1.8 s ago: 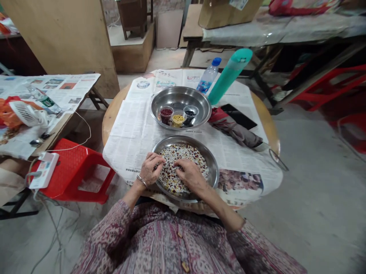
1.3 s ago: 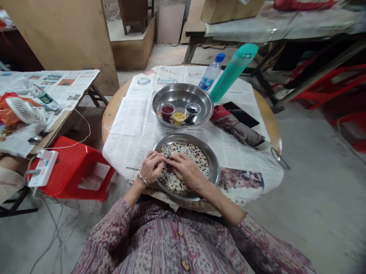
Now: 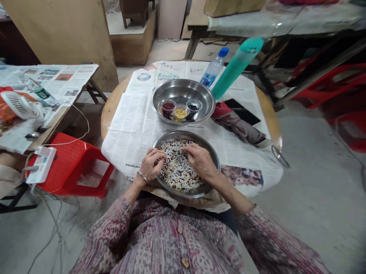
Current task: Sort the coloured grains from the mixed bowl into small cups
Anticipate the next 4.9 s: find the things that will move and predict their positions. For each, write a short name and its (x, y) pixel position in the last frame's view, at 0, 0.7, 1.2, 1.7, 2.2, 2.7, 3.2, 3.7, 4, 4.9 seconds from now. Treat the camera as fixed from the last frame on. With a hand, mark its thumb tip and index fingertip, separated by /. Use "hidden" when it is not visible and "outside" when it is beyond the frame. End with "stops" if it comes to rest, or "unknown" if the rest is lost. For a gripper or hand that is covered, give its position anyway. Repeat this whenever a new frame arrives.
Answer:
left hand: (164, 158)/(168, 160) (163, 158)/(167, 159) (161, 156)/(164, 153) (161, 155)/(165, 154) (161, 156)/(165, 155) (160, 154)/(164, 151) (162, 156)/(166, 154) stops
right hand: (188, 152)/(179, 150) (174, 158)/(170, 157) (182, 151)/(179, 151) (175, 170)/(167, 169) (178, 163)/(174, 163) (170, 163)/(166, 163) (187, 151)/(182, 146) (176, 179)/(171, 176) (192, 163)/(185, 164) (197, 164)/(189, 159)

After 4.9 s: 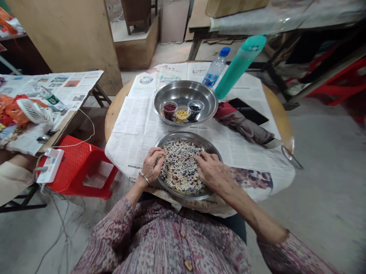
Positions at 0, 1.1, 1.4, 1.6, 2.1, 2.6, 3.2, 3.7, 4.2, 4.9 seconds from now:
pinch of yellow grains: hidden (180, 165) (185, 139) (186, 114) (176, 117) hidden hidden hidden hidden hidden
right hand: (200, 166)/(192, 160) (184, 168)/(181, 171) (189, 141)/(184, 140) (187, 115)/(184, 115) (179, 117)/(176, 116) (181, 121)/(180, 123) (181, 154)/(177, 155) (186, 159)/(182, 160) (180, 178)/(178, 180) (175, 167)/(172, 171)

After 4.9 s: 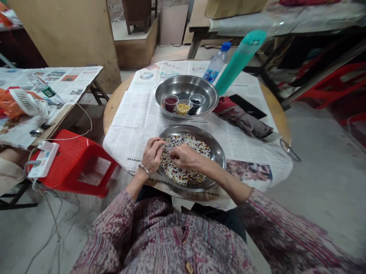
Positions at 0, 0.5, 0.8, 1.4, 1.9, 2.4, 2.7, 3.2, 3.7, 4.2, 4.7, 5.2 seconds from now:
left hand: (161, 147)/(167, 145) (162, 146)/(167, 145) (162, 146)/(167, 146) (162, 147)/(167, 146) (162, 146)/(167, 147) (162, 146)/(167, 147) (162, 146)/(167, 146) (162, 146)/(167, 146) (162, 146)/(166, 147) (160, 145)/(165, 143) (169, 155)/(170, 153) (192, 162)/(197, 163)
right hand: (175, 159)/(172, 164) (185, 160)/(181, 156) (181, 160)/(178, 164) (195, 161)/(191, 164) (181, 161)/(176, 163) (192, 152)/(185, 152) (190, 158)/(185, 157) (183, 173)/(177, 175) (193, 157)/(187, 154) (166, 152)/(162, 152) (194, 164)/(187, 162) (209, 168)/(204, 167)

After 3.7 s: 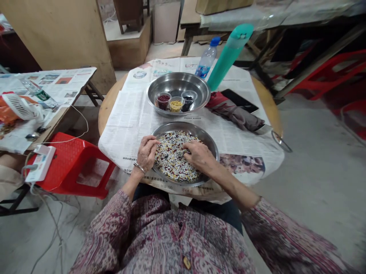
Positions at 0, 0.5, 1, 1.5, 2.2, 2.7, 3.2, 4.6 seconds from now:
left hand: (156, 144)/(160, 145) (154, 144)/(159, 141) (164, 153)/(164, 150) (187, 159)/(192, 160) (199, 165)/(207, 155) (171, 153)/(173, 151) (188, 163)/(192, 166) (169, 150)/(173, 147)
right hand: (187, 153)/(182, 151) (161, 150)/(158, 150) (188, 161)/(182, 159) (203, 164)/(198, 163) (210, 162)/(204, 161) (208, 162)/(202, 160) (206, 161)/(200, 156) (204, 161)/(200, 155)

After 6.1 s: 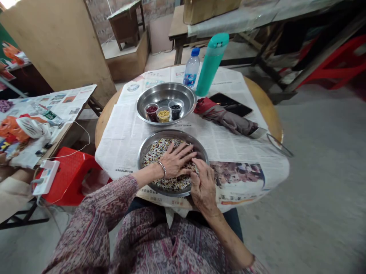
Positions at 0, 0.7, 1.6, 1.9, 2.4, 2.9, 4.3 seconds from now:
left hand: (192, 173)/(196, 154) (171, 176)/(177, 169) (187, 173)/(193, 156) (172, 171)/(168, 148) (180, 169)/(182, 159) (190, 180)/(193, 175) (176, 169)/(180, 171)

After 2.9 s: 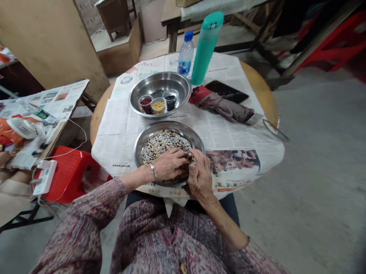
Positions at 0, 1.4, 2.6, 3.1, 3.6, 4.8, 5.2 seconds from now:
left hand: (186, 170)/(189, 165) (173, 160)/(176, 162) (150, 147)/(158, 147) (169, 160)/(174, 161) (164, 149)/(168, 146) (169, 171)/(174, 159) (165, 150)/(168, 150)

